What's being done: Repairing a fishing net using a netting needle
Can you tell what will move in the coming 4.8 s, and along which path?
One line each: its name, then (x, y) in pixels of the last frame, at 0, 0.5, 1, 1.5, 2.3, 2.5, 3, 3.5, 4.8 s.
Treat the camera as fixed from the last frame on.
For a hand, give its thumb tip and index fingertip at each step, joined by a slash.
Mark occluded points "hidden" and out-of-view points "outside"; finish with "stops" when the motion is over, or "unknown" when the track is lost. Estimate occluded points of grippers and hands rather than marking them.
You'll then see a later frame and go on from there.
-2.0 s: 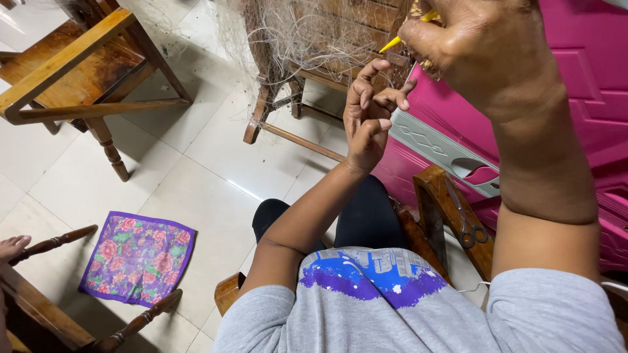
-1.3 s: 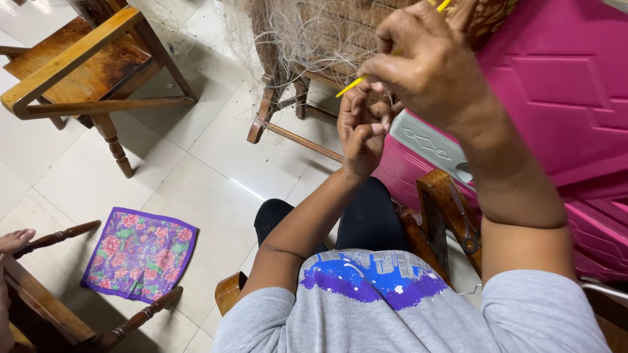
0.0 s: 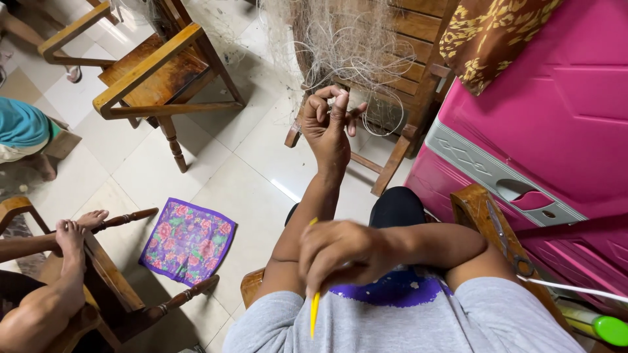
yellow netting needle: (314, 284) (367, 87) (387, 86) (389, 80) (380, 77) (376, 81) (371, 90) (361, 105) (322, 192)
left hand: (340, 98)/(326, 118) (333, 97)/(321, 122) (336, 90)/(323, 115) (325, 89)/(314, 111) (332, 97)/(320, 117) (330, 97)/(320, 117) (336, 101)/(325, 122) (343, 103)/(332, 122) (330, 109)/(318, 130)
right hand: (320, 289)/(309, 295) (372, 94)/(367, 98) (397, 88)/(395, 94) (394, 84)/(392, 88) (383, 79)/(383, 78) (373, 80)/(375, 77) (373, 87)/(369, 83) (348, 111)/(350, 98) (300, 182)/(294, 157)

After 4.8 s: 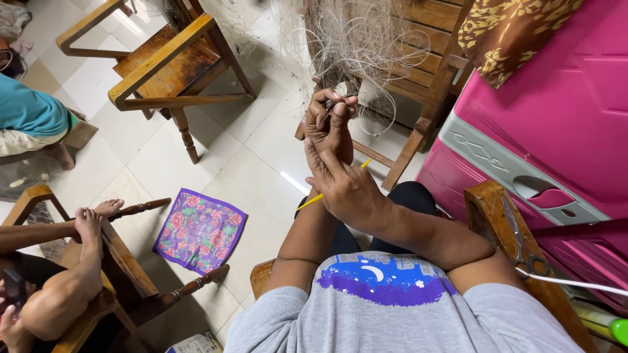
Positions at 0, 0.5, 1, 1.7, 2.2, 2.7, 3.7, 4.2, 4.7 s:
yellow netting needle: (332, 187) (338, 199) (335, 209) (372, 220) (383, 211) (376, 211) (389, 214) (379, 225) (403, 231)
translucent nylon fishing net: (351, 44) (352, 45) (351, 46) (353, 42) (350, 27) (351, 26) (346, 30) (340, 36) (338, 45)
left hand: (341, 102)/(329, 124) (350, 105)/(330, 127) (349, 106)/(327, 126) (347, 99)/(328, 126) (364, 97)/(341, 129) (357, 92)/(332, 121) (344, 101)/(327, 136) (358, 105)/(345, 138) (350, 117)/(328, 148)
right hand: (309, 177)/(303, 151) (311, 188)/(307, 174) (303, 199)/(294, 169) (330, 208)/(331, 173) (345, 201)/(330, 173) (338, 207)/(324, 177) (353, 203)/(335, 179) (343, 217)/(326, 194) (369, 219)/(359, 196)

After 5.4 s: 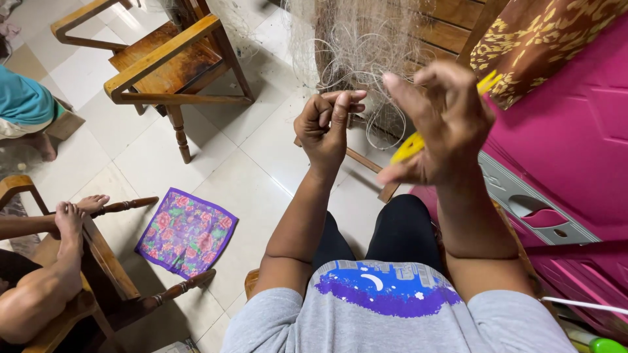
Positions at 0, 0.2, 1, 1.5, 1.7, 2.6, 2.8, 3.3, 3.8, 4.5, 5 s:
yellow netting needle: (442, 120) (439, 75) (427, 65) (392, 83) (367, 97) (540, 149) (528, 125) (467, 94) (484, 195) (382, 228) (347, 223)
left hand: (341, 99)/(327, 126) (340, 99)/(327, 127) (348, 101)/(334, 129) (356, 105)/(340, 130) (358, 105)/(343, 129) (358, 95)/(339, 125) (354, 97)/(337, 124) (352, 92)/(336, 118) (355, 92)/(337, 117) (354, 85)/(330, 110) (323, 131)/(310, 134)
right hand: (385, 187)/(387, 78) (397, 87)/(379, 43) (379, 70)/(396, 65) (376, 93)/(376, 78) (360, 100)/(359, 90) (548, 147)/(558, 142) (522, 131)/(519, 121) (469, 79)/(452, 76) (452, 169)/(445, 165) (344, 222)/(338, 219) (316, 234)/(305, 208)

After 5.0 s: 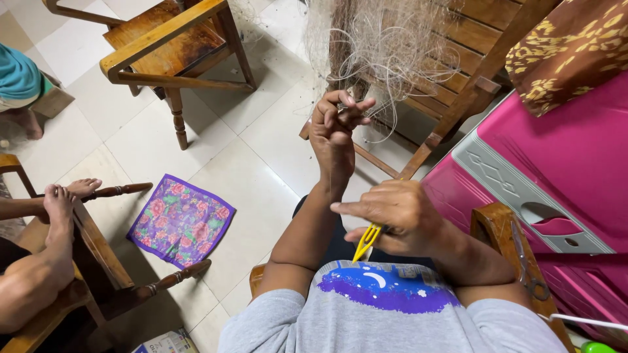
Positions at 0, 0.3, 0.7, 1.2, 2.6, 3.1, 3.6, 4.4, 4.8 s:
yellow netting needle: (377, 226) (396, 130) (387, 96) (392, 93) (427, 144) (393, 174) (425, 185) (446, 199) (501, 156)
translucent nylon fishing net: (381, 41) (378, 49) (372, 46) (373, 42) (368, 60) (376, 53) (376, 51) (382, 47) (380, 46)
left hand: (348, 126)/(331, 128) (320, 137)/(334, 118) (324, 122)/(329, 119) (313, 97)/(342, 115) (348, 125)/(344, 130) (322, 113)/(329, 119) (326, 116)/(328, 117) (358, 103)/(326, 113) (353, 92)/(327, 110)
right hand: (344, 235)/(332, 207) (405, 132)/(389, 112) (387, 85)/(395, 88) (370, 103)/(381, 90) (407, 142)/(396, 140) (386, 181)/(370, 173) (395, 180)/(387, 172) (408, 191)/(396, 187) (465, 137)/(457, 146)

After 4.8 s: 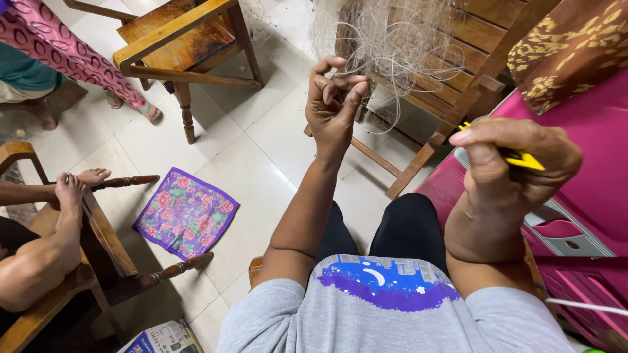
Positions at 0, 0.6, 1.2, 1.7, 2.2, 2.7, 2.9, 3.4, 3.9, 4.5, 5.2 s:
yellow netting needle: (502, 149) (442, 148) (491, 153) (491, 154) (472, 134) (415, 116) (408, 117) (409, 127) (432, 108) (431, 107) (440, 113)
translucent nylon fishing net: (388, 41) (375, 43) (380, 55) (394, 58) (397, 56) (397, 54) (398, 54) (393, 55) (389, 51) (391, 49) (404, 54)
left hand: (359, 87)/(334, 104) (342, 101)/(333, 115) (369, 120)/(363, 120) (382, 119)/(367, 118) (361, 118)/(369, 123) (362, 131)/(373, 138) (368, 133)/(376, 139) (344, 102)/(366, 120) (394, 121)/(391, 117) (394, 126)/(385, 130) (402, 129)/(386, 132)
right hand: (468, 130)/(459, 138) (420, 139)/(410, 136) (478, 142)/(473, 142) (474, 148)/(470, 143) (450, 122)/(439, 118) (388, 114)/(381, 90) (375, 114)/(382, 114) (377, 117)/(377, 125) (401, 100)/(402, 102) (398, 99)/(401, 102) (410, 106)/(412, 108)

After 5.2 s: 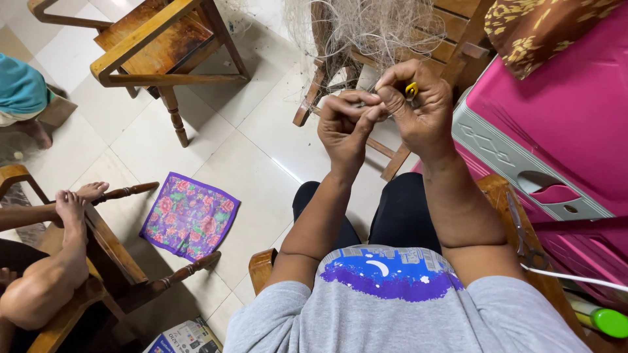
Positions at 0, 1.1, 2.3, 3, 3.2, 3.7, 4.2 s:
yellow netting needle: (412, 89) (390, 24) (330, 113) (411, 187) (371, 216) (281, 209) (228, 188)
translucent nylon fishing net: (368, 29) (331, 28) (354, 21) (358, 29) (361, 34) (373, 29) (366, 23)
left hand: (376, 110)/(361, 115) (314, 95)/(322, 95) (321, 89)/(327, 93) (347, 91)/(352, 91) (337, 87)/(344, 86) (318, 91)/(323, 86) (307, 91)/(305, 87)
right hand: (381, 85)/(383, 87) (366, 34)/(319, 34) (348, 145)/(332, 155) (382, 187)/(369, 167) (342, 218)/(322, 204) (247, 214)/(213, 208) (181, 194)/(138, 181)

